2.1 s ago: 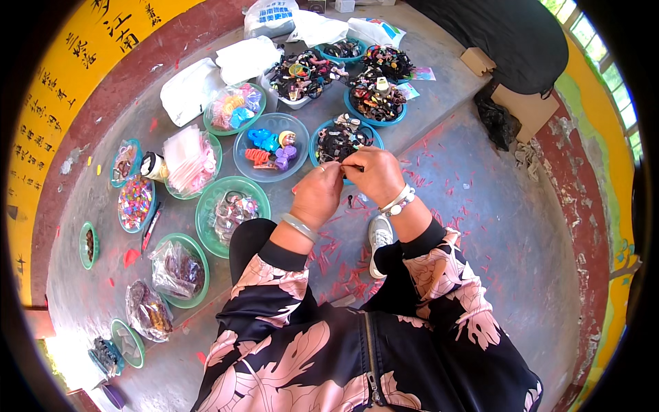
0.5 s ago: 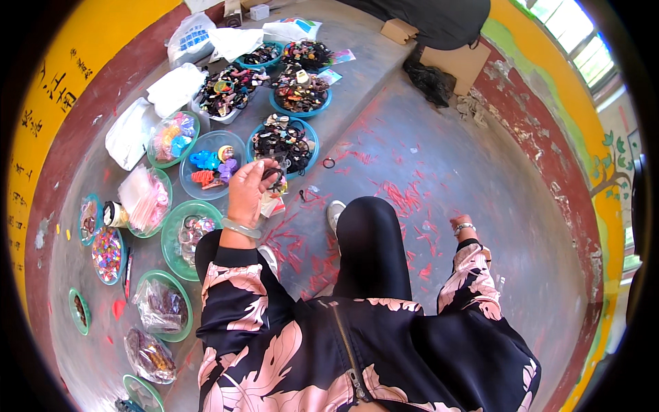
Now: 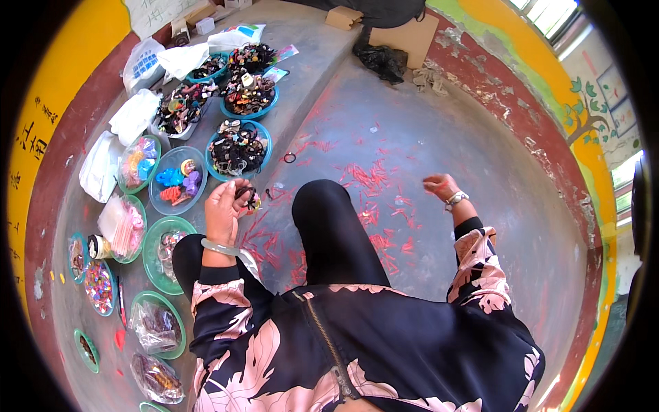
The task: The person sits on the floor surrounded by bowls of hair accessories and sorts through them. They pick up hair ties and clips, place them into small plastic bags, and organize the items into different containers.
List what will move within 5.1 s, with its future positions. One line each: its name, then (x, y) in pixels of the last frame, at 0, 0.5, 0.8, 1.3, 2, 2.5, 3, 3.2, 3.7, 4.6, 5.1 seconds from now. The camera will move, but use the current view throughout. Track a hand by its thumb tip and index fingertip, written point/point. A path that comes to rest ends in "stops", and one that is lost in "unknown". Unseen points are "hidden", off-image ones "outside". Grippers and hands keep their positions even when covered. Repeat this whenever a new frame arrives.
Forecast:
small clear bag of black hair ties: (248, 198) (254, 205) (255, 210) (272, 231) (221, 203) (228, 192) (233, 199) stops
left hand: (232, 183)/(242, 181) (232, 194)/(243, 192) (234, 199)/(244, 196) (247, 218)/(261, 212) (195, 199)/(206, 190) (213, 188)/(217, 181) (212, 190)/(219, 184) (212, 192)/(219, 183) (209, 190)/(218, 182) (212, 190)/(221, 187) (221, 190)/(228, 187)
right hand: (426, 188)/(425, 183) (410, 217)/(409, 215) (406, 222)/(405, 221) (319, 178)/(313, 181) (223, 182)/(222, 180) (229, 172)/(228, 173) (234, 178)/(227, 175) (236, 177)/(230, 177) (237, 176)/(231, 178) (232, 169)/(227, 163) (230, 185)/(231, 183)

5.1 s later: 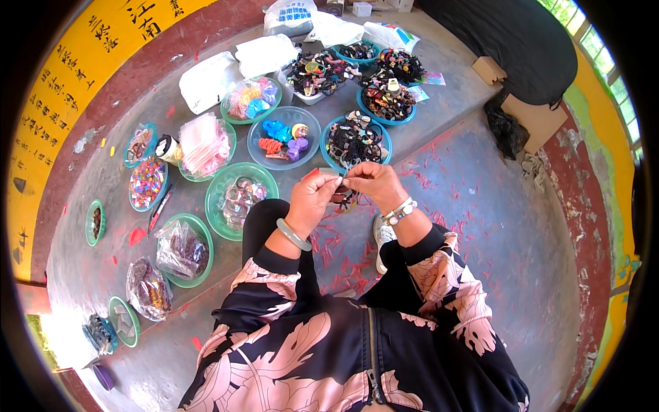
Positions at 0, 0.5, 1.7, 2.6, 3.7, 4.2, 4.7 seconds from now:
small clear bag of black hair ties: (344, 195) (345, 194) (353, 195) (336, 169) (226, 205) hidden hidden
left hand: (337, 180)/(343, 180) (331, 176)/(340, 180) (341, 181)/(345, 180) (323, 176)/(328, 173) (222, 212)/(217, 208) (240, 213)/(233, 203) (274, 150)/(283, 155)
right hand: (347, 180)/(347, 178) (354, 176)/(352, 175) (362, 172)/(358, 172) (381, 152)/(375, 149) (357, 169)/(352, 171) (358, 167)/(353, 171) (370, 154)/(364, 157)

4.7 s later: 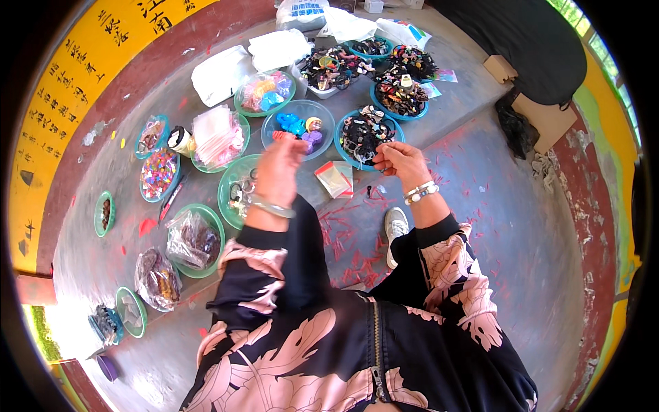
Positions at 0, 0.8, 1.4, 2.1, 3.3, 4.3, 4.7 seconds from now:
stack of small plastic bags with red strips: (333, 179) (330, 182) (339, 174) (361, 174) (359, 178) (361, 178) (363, 181)
left hand: (289, 141)/(297, 146) (322, 191)/(323, 195) (334, 181)/(332, 181) (352, 172)/(355, 166) (352, 173)/(358, 174) (348, 169)/(356, 175) (349, 173)/(355, 182)
right hand: (384, 146)/(378, 149) (386, 149)/(378, 153) (385, 148)/(379, 151) (364, 160)/(363, 161) (364, 168)/(365, 164) (372, 159)/(368, 158) (380, 150)/(379, 154)

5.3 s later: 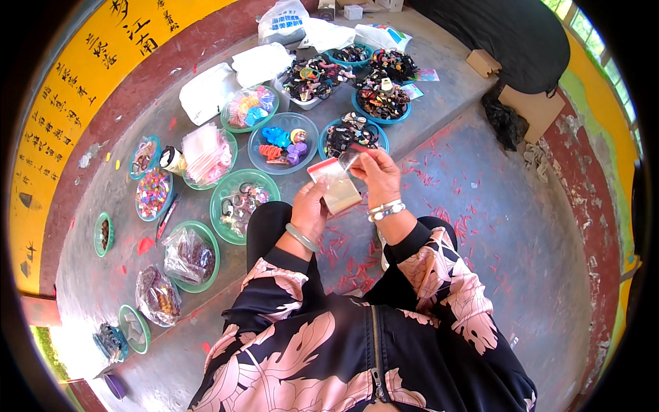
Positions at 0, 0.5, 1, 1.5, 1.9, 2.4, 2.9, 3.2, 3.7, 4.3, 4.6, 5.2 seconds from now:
stack of small plastic bags with red strips: (336, 186) (338, 193) (319, 181) (324, 187) (329, 195) stops
small clear plastic bag with red strip: (350, 160) (362, 156) (375, 152) (367, 159) (361, 148) (342, 172) (329, 163) (334, 161) (336, 163) (334, 166) (334, 167) (337, 169)
left hand: (323, 180)/(333, 176) (333, 187)/(339, 190) (308, 177)/(314, 179) (313, 189)/(312, 192) (311, 174)/(309, 173) (335, 177)/(338, 174) (323, 168)/(327, 169) (329, 170)/(332, 171) (331, 173)/(336, 174) (330, 174)/(335, 175) (333, 174)/(334, 176) (339, 181)/(337, 180)
right hand: (363, 156)/(362, 155) (345, 172)/(342, 170) (401, 137)/(397, 137) (391, 139)/(385, 141) (378, 144)/(375, 147) (351, 167)/(350, 169) (345, 178)/(345, 181) (345, 177)/(347, 179) (346, 178)/(348, 180) (346, 179)/(345, 175) (345, 182)/(344, 178) (346, 178)/(344, 164)

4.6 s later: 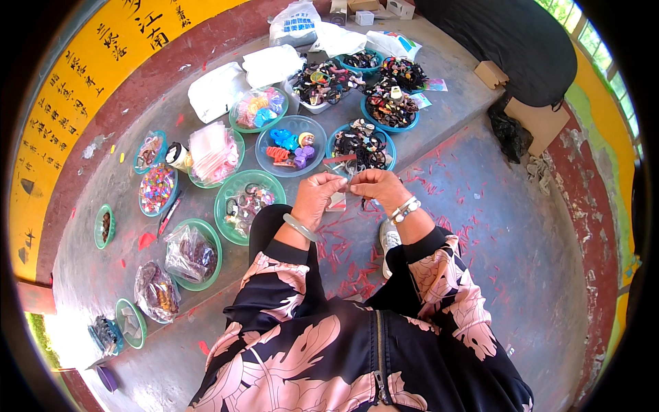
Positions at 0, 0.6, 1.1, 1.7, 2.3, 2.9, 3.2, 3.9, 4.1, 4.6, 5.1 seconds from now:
small clear plastic bag with red strip: (344, 172) (347, 175) (352, 176) (354, 177) (352, 182) (346, 186) (344, 188) (351, 199) (350, 198) (353, 184) (347, 185)
left hand: (342, 180)/(344, 182) (347, 186)/(346, 186) (349, 190)/(347, 190) (344, 187)/(347, 185) (340, 180)/(346, 178) (334, 182)/(341, 178) (331, 184)/(339, 178) (348, 196)/(355, 192) (346, 195)/(353, 194) (343, 187)/(349, 187) (346, 188)/(353, 180)
right hand: (354, 188)/(352, 184) (356, 184)/(354, 170) (358, 186)/(360, 186) (367, 174)/(367, 177) (363, 183)/(362, 190) (364, 183)/(358, 180) (365, 185)/(355, 175) (360, 203)/(355, 203) (358, 203)/(353, 204) (359, 196)/(356, 195) (357, 193)/(347, 182)

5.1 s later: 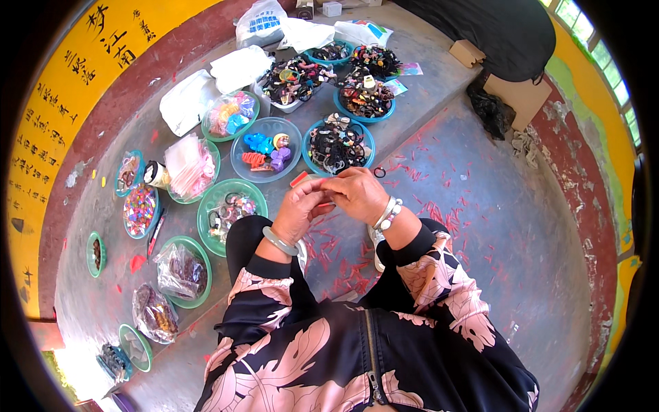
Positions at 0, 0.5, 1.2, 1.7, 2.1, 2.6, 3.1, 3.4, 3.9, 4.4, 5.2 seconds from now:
small clear plastic bag with red strip: (323, 187) (311, 184) (309, 158) (311, 159) (311, 158) (313, 157) (313, 157) (315, 157) (315, 162) (325, 167) (329, 171)
black hair ties with charms: hidden hidden hidden (351, 131) (357, 116) (359, 145) (360, 141) (352, 129) (326, 142) (326, 159) (331, 168)
left hand: (322, 190)/(330, 181) (309, 180)/(317, 180) (301, 156)/(303, 153) (303, 156)/(305, 153) (305, 155)/(306, 153) (304, 155)/(306, 153) (305, 155)/(307, 153) (307, 154)/(309, 153) (313, 161)/(314, 159) (321, 167)/(323, 164) (323, 164)/(329, 164)
right hand: (335, 194)/(324, 184) (321, 201)/(302, 184) (352, 146)/(356, 140) (353, 125)/(353, 126) (361, 102)/(357, 101) (355, 135)/(358, 136) (352, 129)/(353, 130) (352, 109)/(349, 112) (327, 141)/(328, 135) (329, 156)/(327, 153) (332, 167)/(332, 159)

